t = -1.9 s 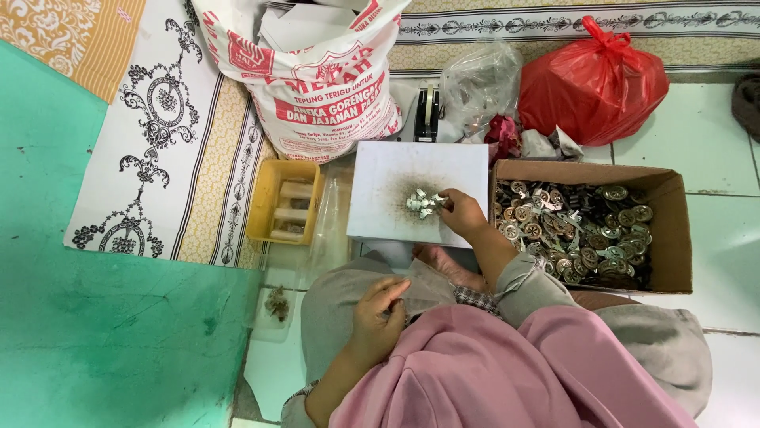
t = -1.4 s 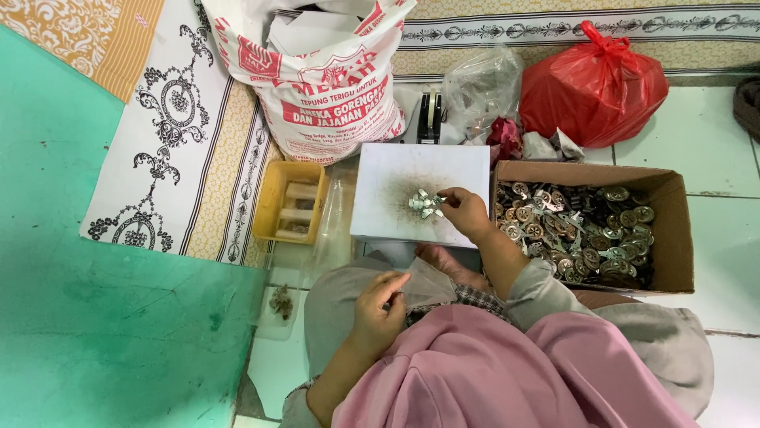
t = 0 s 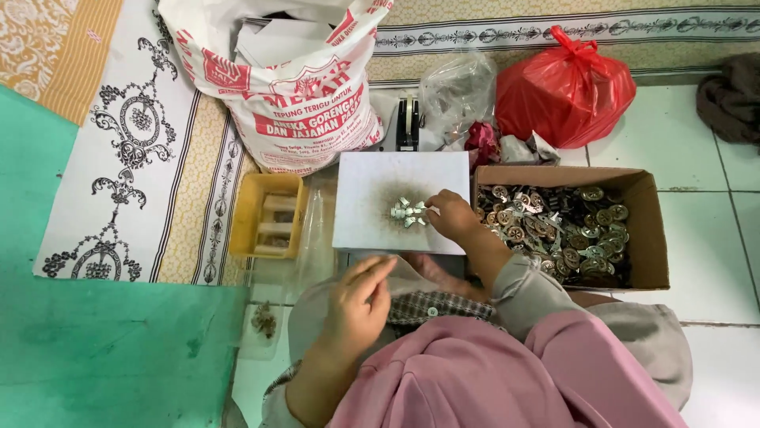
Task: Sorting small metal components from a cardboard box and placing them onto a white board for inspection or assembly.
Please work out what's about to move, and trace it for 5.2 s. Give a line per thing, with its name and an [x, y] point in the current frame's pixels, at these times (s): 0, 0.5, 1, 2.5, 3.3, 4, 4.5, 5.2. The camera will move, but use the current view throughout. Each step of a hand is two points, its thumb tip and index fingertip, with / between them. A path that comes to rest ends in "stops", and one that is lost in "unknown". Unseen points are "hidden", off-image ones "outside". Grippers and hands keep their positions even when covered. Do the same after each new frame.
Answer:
small clear plastic bag: [410, 278] [407, 234] [417, 248] [385, 225] [378, 238] [394, 258] [413, 269] [395, 255]
left hand: [382, 277]/[396, 255] [382, 236]/[392, 214] [394, 239]/[403, 215] [362, 229]/[367, 204] [358, 245]/[362, 220] [376, 250]/[380, 227] [402, 252]/[410, 233] [372, 259]/[384, 236]
right hand: [431, 213]/[428, 206] [426, 215]/[425, 205] [443, 185]/[436, 184] [406, 213]/[398, 203] [410, 207]/[408, 206] [422, 200]/[415, 197] [396, 275]/[398, 254] [428, 213]/[426, 209]

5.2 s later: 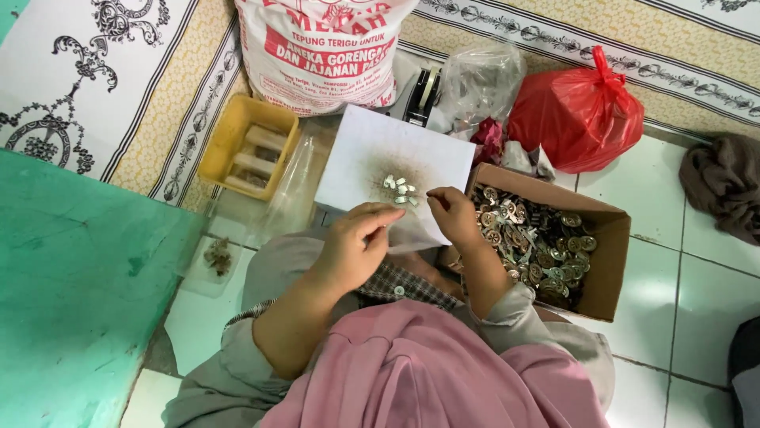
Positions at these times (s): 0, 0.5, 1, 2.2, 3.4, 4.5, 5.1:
small clear plastic bag: [411, 234] [401, 243] [398, 240] [408, 248] [401, 229] [392, 235] [395, 239]
left hand: [384, 231]/[407, 212] [378, 237]/[401, 220] [372, 236]/[393, 218] [385, 245]/[404, 225] [373, 221]/[391, 202] [368, 232]/[385, 212] [372, 239]/[389, 218]
right hand: [432, 199]/[431, 193] [406, 192]/[406, 177] [410, 191]/[411, 187] [428, 200]/[427, 187] [430, 204]/[433, 202] [416, 202]/[414, 196] [424, 200]/[421, 195]

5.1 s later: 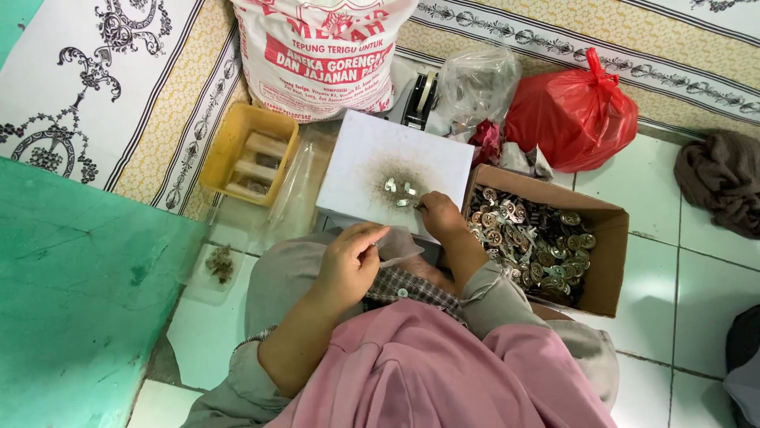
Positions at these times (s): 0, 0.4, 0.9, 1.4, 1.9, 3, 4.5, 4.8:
small clear plastic bag: [398, 247] [401, 259] [399, 264] [415, 276] [424, 240] [388, 243] [408, 250] [411, 264]
left hand: [375, 247]/[390, 227] [375, 258]/[393, 237] [376, 263]/[393, 241] [404, 259]/[419, 240] [393, 234]/[417, 218] [363, 243]/[380, 221] [388, 247]/[405, 229] [397, 255]/[412, 238]
right hand: [425, 208]/[421, 203] [428, 212]/[423, 200] [425, 210]/[422, 205] [424, 259]/[416, 263] [486, 216]/[481, 209] [406, 186]/[400, 182] [427, 240]/[429, 238] [421, 256]/[422, 247]

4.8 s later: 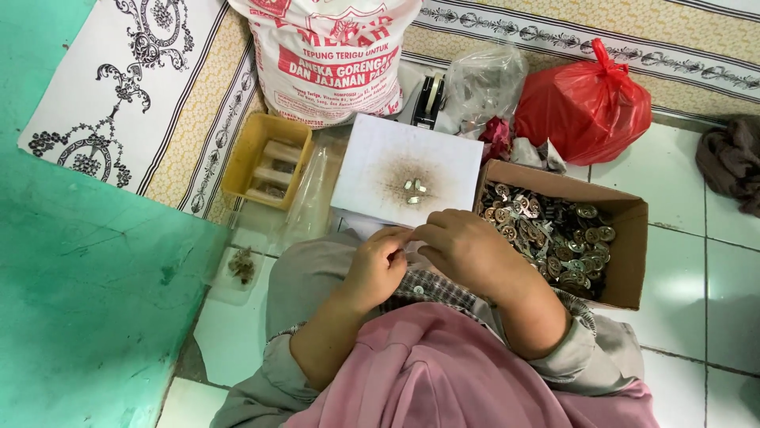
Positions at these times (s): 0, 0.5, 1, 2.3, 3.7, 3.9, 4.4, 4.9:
small clear plastic bag: [416, 258] [407, 244] [389, 242] [423, 254] [422, 265] [419, 262] [418, 260] [422, 245]
small shiny metal clip: [408, 184] [408, 184] hidden [435, 218] hidden hidden hidden hidden
left hand: [402, 249]/[415, 232] [377, 242]/[395, 221] [365, 245]/[379, 223] [399, 253]/[415, 234] [399, 261]/[417, 243] [397, 258]/[415, 239] [402, 252]/[417, 232] [398, 236]/[418, 217]
right hand: [423, 248]/[423, 239] [441, 200]/[439, 194] [427, 190]/[413, 183] [434, 223]/[437, 220] [420, 208]/[422, 200] [424, 203]/[423, 197] [428, 248]/[420, 239] [441, 191]/[441, 187]

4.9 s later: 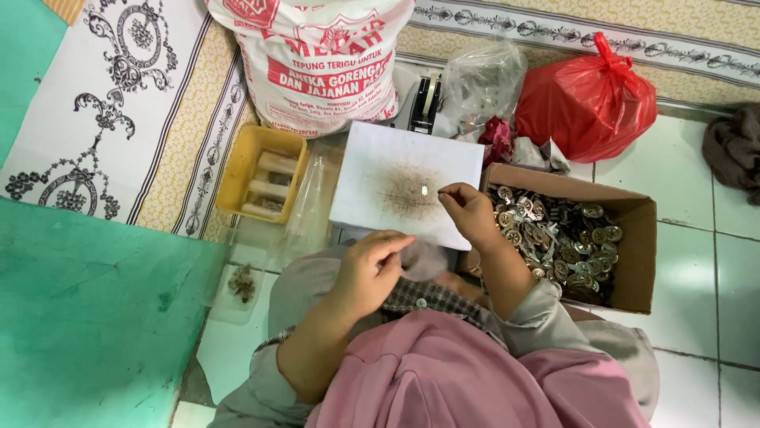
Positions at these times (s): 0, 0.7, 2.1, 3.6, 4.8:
small clear plastic bag: [420, 262] [420, 256] [458, 349] [457, 273] [436, 181]
left hand: [396, 252]/[415, 233] [393, 256]/[409, 234] [427, 340]/[424, 332] [433, 248]/[446, 219] [428, 184]/[439, 173]
right hand: [440, 195]/[441, 192] [431, 190]/[433, 181] [484, 342]/[490, 343] [484, 262]/[481, 247] [452, 203]/[447, 189]

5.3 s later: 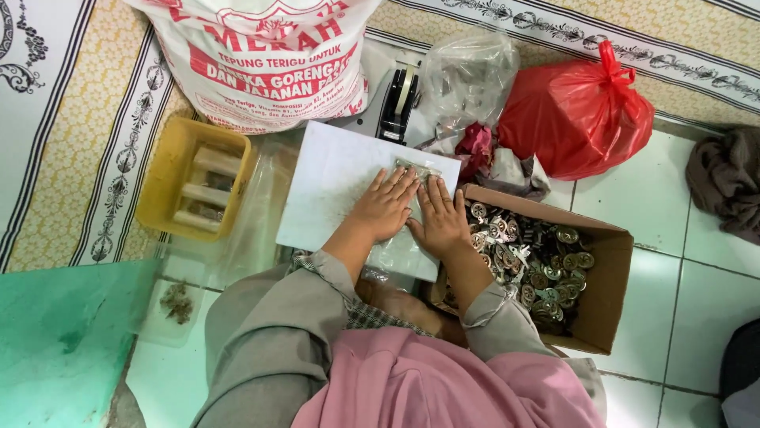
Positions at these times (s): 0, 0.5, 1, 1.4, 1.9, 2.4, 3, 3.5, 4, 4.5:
left hand: [408, 209]/[417, 179] [413, 228]/[420, 185] [414, 246]/[423, 183] [411, 252]/[419, 202] [378, 293]/[393, 248] [370, 264]/[392, 249] [381, 264]/[371, 266] [379, 251]/[380, 229] [382, 268]/[382, 260] [379, 270]/[380, 262]
right hand: [409, 219]/[422, 187] [407, 243]/[418, 201] [405, 276]/[409, 222] [408, 296]/[413, 237] [410, 294]/[410, 244] [409, 280]/[401, 258] [412, 263]/[415, 264] [412, 259]/[422, 264] [408, 268]/[412, 259] [406, 274]/[404, 271]

